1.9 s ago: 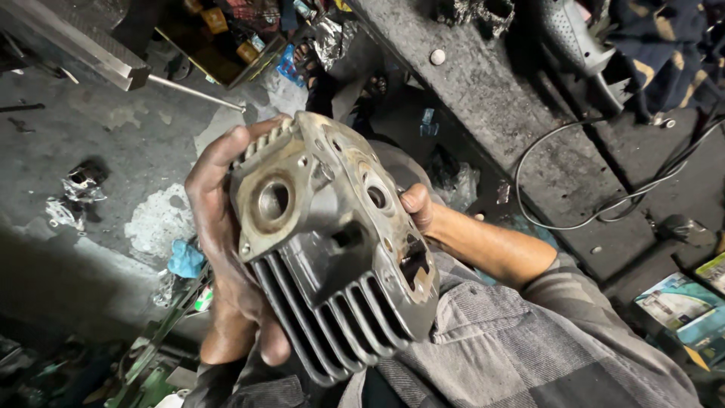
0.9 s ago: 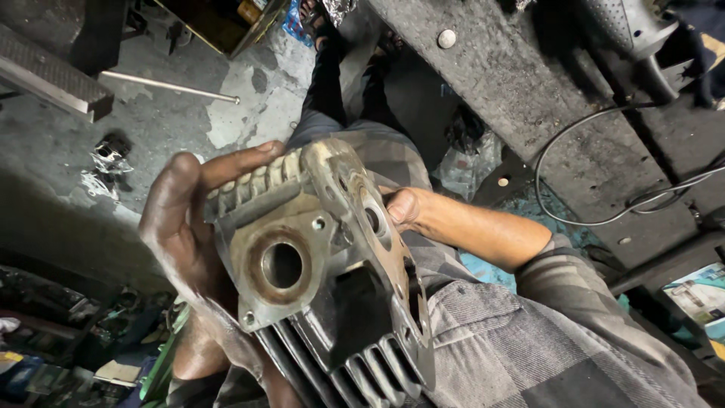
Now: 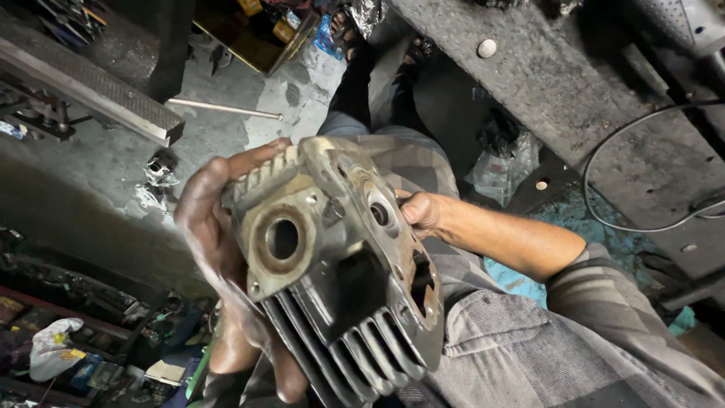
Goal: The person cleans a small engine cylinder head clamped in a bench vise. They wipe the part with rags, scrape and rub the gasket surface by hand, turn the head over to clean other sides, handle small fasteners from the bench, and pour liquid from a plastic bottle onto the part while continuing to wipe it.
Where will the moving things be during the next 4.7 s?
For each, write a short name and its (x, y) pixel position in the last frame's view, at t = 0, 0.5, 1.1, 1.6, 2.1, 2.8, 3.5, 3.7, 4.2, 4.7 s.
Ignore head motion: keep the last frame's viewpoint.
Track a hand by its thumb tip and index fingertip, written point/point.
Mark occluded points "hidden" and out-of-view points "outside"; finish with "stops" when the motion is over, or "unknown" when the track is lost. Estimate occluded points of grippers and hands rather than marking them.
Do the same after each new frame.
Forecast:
finned metal cylinder head: (338, 270) (330, 270) (338, 278) (334, 284) (329, 269) (332, 249) (343, 235) (352, 235) (370, 274) (360, 108)
left hand: (318, 380)/(221, 168) (292, 295)/(216, 164) (305, 361)/(226, 207) (247, 364)/(228, 208) (276, 375)/(220, 180) (326, 387)/(243, 154) (363, 337)/(266, 144) (382, 342)/(273, 156) (382, 399)/(308, 214) (303, 161)/(270, 110)
right hand: (410, 217)/(353, 209) (398, 215)/(348, 215) (401, 220)/(342, 210) (397, 221)/(337, 208) (392, 215)/(334, 206) (396, 204)/(348, 206) (411, 201)/(360, 211) (416, 199)/(366, 208) (423, 219)/(369, 214) (434, 152)/(389, 105)

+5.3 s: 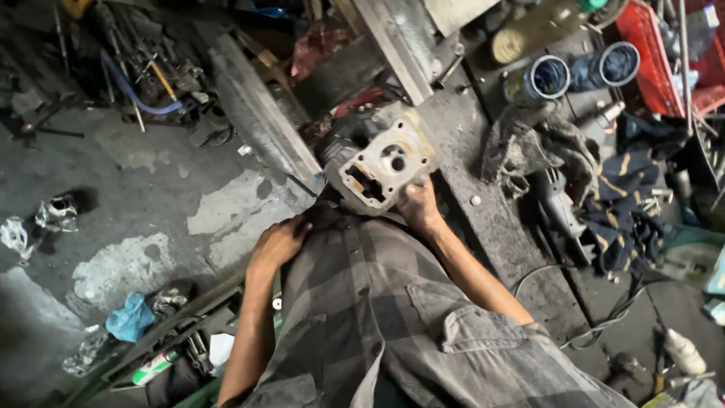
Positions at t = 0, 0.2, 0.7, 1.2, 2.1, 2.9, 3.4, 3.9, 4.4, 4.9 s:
finned metal cylinder head: (379, 159) (377, 160) (374, 145) (334, 94) (329, 85) stops
left hand: (309, 224)/(303, 217) (308, 217)/(299, 214) (312, 213)/(303, 208) (289, 180)/(311, 179) (326, 231)/(333, 238) (332, 229)/(346, 217) (401, 187)/(412, 193) (373, 192)/(382, 196) (377, 193)/(386, 195) (394, 221)/(397, 215)
right hand: (409, 187)/(399, 156) (414, 191)/(404, 157) (408, 178)/(402, 154) (375, 137)/(382, 133) (365, 128)/(374, 119) (453, 96)/(461, 77) (497, 142)/(499, 110) (516, 97)/(531, 82) (516, 93)/(537, 85) (517, 90)/(551, 79)

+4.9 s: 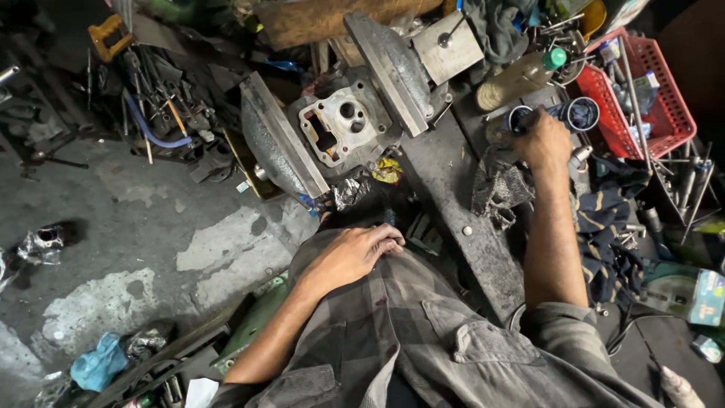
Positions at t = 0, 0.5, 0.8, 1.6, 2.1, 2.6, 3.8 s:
steel engine valve: hidden hidden (397, 212) (397, 218) (410, 226) (406, 218) (406, 216)
left hand: (394, 244)/(397, 240) (355, 238)/(384, 230) (389, 227)/(388, 227) (392, 222)/(393, 225) (413, 224)/(392, 230) (419, 230)/(382, 226) (413, 223)/(385, 221)
right hand: (499, 138)/(527, 129) (518, 123)/(540, 111) (503, 179)/(436, 148) (420, 248)/(414, 188) (458, 233)/(436, 170) (407, 230)/(399, 206) (426, 253)/(426, 206)

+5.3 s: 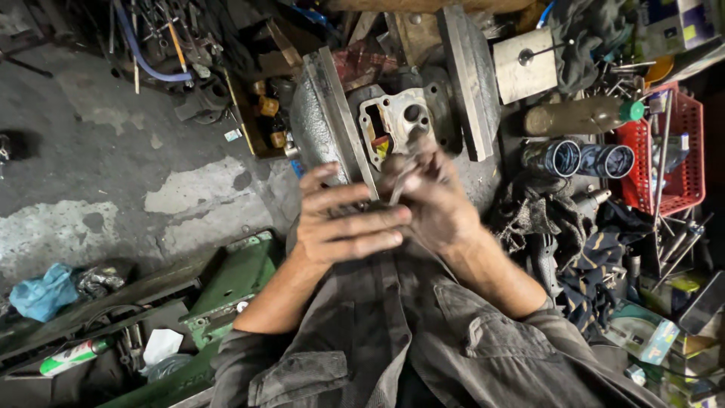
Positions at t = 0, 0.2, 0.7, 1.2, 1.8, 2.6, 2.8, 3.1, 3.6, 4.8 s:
steel engine valve: (401, 184) (453, 118) (420, 133) (418, 136) hidden hidden hidden hidden hidden hidden
gray knitted rag: (542, 212) (542, 212) (542, 212) (542, 212) (542, 212) (529, 210) (544, 234) (495, 260) (437, 304) (585, 217)
left hand: (398, 228)/(400, 238) (391, 212)/(387, 215) (333, 123)/(324, 125) (331, 121)/(325, 120) (316, 143)/(312, 148) (390, 272)/(392, 270) (438, 253)/(446, 235) (470, 260)/(474, 261) (419, 304)/(426, 274) (492, 276)/(482, 253)
right hand: (410, 175)/(417, 146) (462, 114)/(493, 84) (428, 140)/(432, 122) (438, 147)/(424, 128) (433, 167)/(416, 136) (553, 214)/(576, 209) (526, 277)/(531, 274) (458, 300)/(478, 301) (480, 273)/(513, 251) (518, 287)/(516, 270)

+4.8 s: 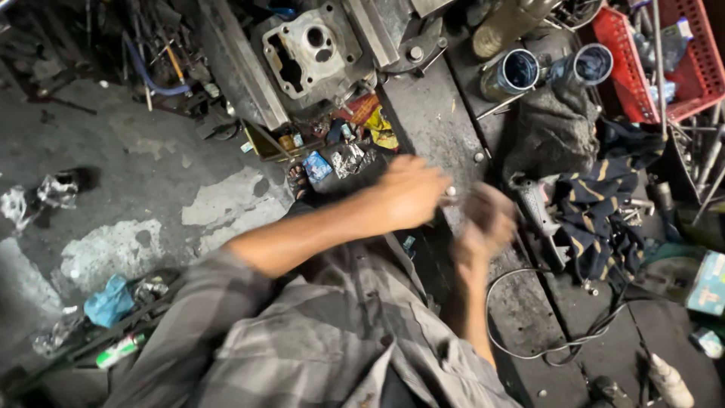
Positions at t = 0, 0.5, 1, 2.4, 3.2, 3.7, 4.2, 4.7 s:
plastic bottle with green cap: (512, 23) (512, 23) (512, 23) (512, 23) (520, 16) (474, 62) (385, 122) (388, 108)
left hand: (452, 207)/(442, 186) (330, 125)/(332, 41) (326, 102)/(336, 42) (329, 109)/(312, 14) (362, 147)/(355, 136) (359, 113)/(351, 86) (356, 114)/(353, 95) (360, 117)/(359, 101)
right hand: (490, 218)/(483, 200) (357, 121)/(354, 109) (358, 122)/(355, 109) (345, 100)/(349, 101) (521, 16)/outside (449, 75)/(466, 39) (341, 109)/(386, 99) (348, 91)/(387, 72)

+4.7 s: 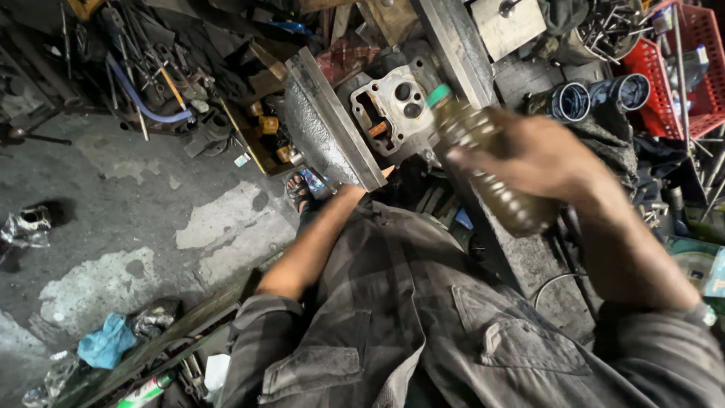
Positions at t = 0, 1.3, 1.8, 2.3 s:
plastic bottle with green cap: (493, 164) (606, 45) (581, 59) (581, 59)
left hand: (404, 145)/(401, 128) (401, 145)/(385, 135) (400, 140)/(393, 135) (402, 146)/(393, 144)
right hand: (457, 152)/(474, 121) (589, 56)/(687, 6) (473, 143)/(482, 119) (406, 151)/(424, 105)

